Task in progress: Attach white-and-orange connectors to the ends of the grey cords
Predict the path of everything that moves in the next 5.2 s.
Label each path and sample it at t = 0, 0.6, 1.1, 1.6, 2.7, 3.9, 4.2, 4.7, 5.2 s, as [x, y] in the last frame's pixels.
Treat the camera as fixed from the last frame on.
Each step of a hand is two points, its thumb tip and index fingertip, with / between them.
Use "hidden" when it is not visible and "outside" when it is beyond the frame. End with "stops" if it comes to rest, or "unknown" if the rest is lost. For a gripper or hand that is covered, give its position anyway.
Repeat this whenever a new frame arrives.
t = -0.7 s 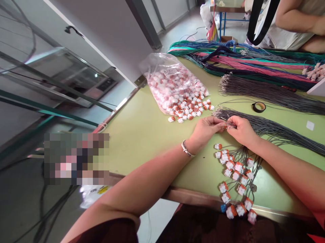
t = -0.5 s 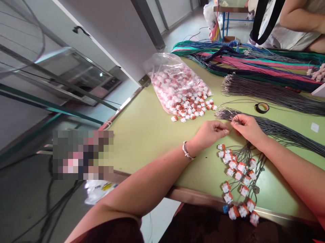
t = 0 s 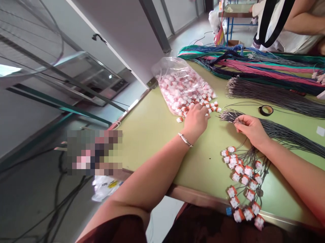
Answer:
left hand: [207, 116]/[207, 115] [227, 127]/[229, 125] [231, 127]/[230, 127] [226, 122]/[227, 122] [234, 132]/[230, 130] [233, 132]/[229, 133] [231, 133]/[227, 135] [230, 129]/[225, 130] [231, 128]/[228, 124]
right hand: [234, 124]/[235, 125] [235, 125]/[236, 127] [234, 123]/[237, 126] [237, 127]/[238, 129] [236, 129]/[238, 131] [235, 130]/[235, 130] [234, 129]/[236, 130] stops

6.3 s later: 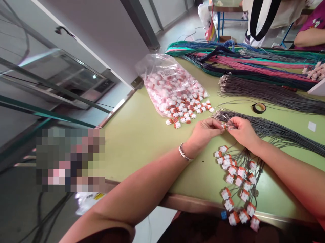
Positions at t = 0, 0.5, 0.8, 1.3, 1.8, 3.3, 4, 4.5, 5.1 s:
white-and-orange connector: [224, 127] [224, 150] [220, 147] stops
white-and-orange connector: hidden hidden hidden [212, 127] [219, 129] [226, 130] [217, 143] stops
white-and-orange connector: hidden hidden hidden hidden hidden hidden hidden [204, 123] [219, 126]
left hand: [226, 131]/[221, 130] [223, 150]/[229, 153] [193, 117]/[199, 118] [215, 122]/[215, 121] [220, 124]/[221, 124] [220, 131]/[226, 135] [207, 127]/[205, 129] [206, 122]/[206, 124] [220, 123]/[221, 123]
right hand: [228, 129]/[229, 129] [228, 121]/[231, 124] [226, 125]/[228, 126] [227, 125]/[229, 127] [229, 127]/[230, 128] [227, 128]/[230, 129] [223, 130]/[227, 127] [229, 126]/[230, 128] [230, 127]/[230, 128]

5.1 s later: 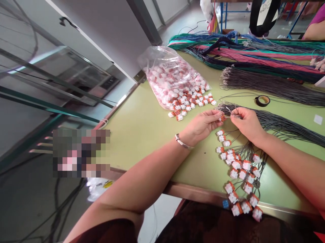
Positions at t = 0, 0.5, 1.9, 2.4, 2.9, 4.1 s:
white-and-orange connector: [221, 118] [222, 121] [221, 138] [222, 133] stops
left hand: [222, 115]/[223, 115] [226, 119]/[222, 118] [221, 129]/[222, 132] [204, 106]/[207, 108] [218, 115]/[219, 111] [220, 116]/[220, 113]

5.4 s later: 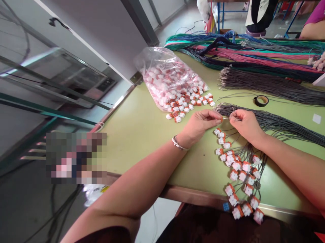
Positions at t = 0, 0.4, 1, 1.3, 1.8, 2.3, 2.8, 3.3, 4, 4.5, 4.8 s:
white-and-orange connector: [221, 119] [222, 121] [222, 121] [226, 121] [224, 121] [222, 135] [219, 128] stops
left hand: [223, 122]/[220, 120] [224, 124]/[222, 122] [225, 121]/[221, 119] [229, 123]/[225, 121] [227, 122]/[224, 120] [224, 136]/[225, 136] [196, 107]/[196, 108] [220, 120]/[221, 116] [224, 121]/[223, 119] stops

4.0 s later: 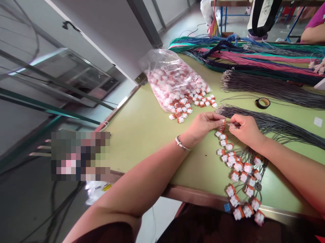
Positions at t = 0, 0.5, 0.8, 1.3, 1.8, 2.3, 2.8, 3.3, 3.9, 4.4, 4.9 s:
white-and-orange connector: [223, 122] [225, 122] [226, 121] [222, 130] [219, 124] [219, 124] hidden hidden hidden hidden hidden
white-and-orange connector: hidden hidden hidden hidden hidden [223, 119] [223, 118] [230, 120] [228, 121] stops
left hand: [227, 123]/[226, 120] [227, 121]/[225, 118] [228, 121]/[226, 119] [224, 129]/[226, 129] unknown
right hand: [231, 127]/[230, 129] [231, 125]/[232, 124] [230, 126]/[232, 126] [231, 117]/[233, 118] [232, 118]/[231, 118] [233, 119]/[233, 121] [230, 121]/[230, 125] [231, 122]/[231, 125] stops

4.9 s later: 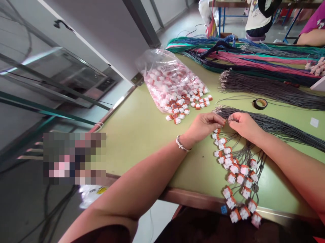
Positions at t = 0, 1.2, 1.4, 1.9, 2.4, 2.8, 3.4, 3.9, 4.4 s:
white-and-orange connector: [223, 124] [221, 131] [218, 138] stops
left hand: [223, 126]/[224, 125] [225, 135]/[227, 134] [217, 129]/[217, 132] [198, 109]/[202, 108] [218, 120]/[219, 116] [223, 125]/[223, 120] [218, 115]/[216, 118] [221, 118]/[221, 122] [224, 122]/[222, 122]
right hand: [230, 123]/[230, 125] [227, 118]/[229, 119] [224, 120]/[226, 118] [227, 122]/[228, 122] [229, 121]/[228, 122] [233, 123]/[233, 123] [229, 123]/[230, 124] stops

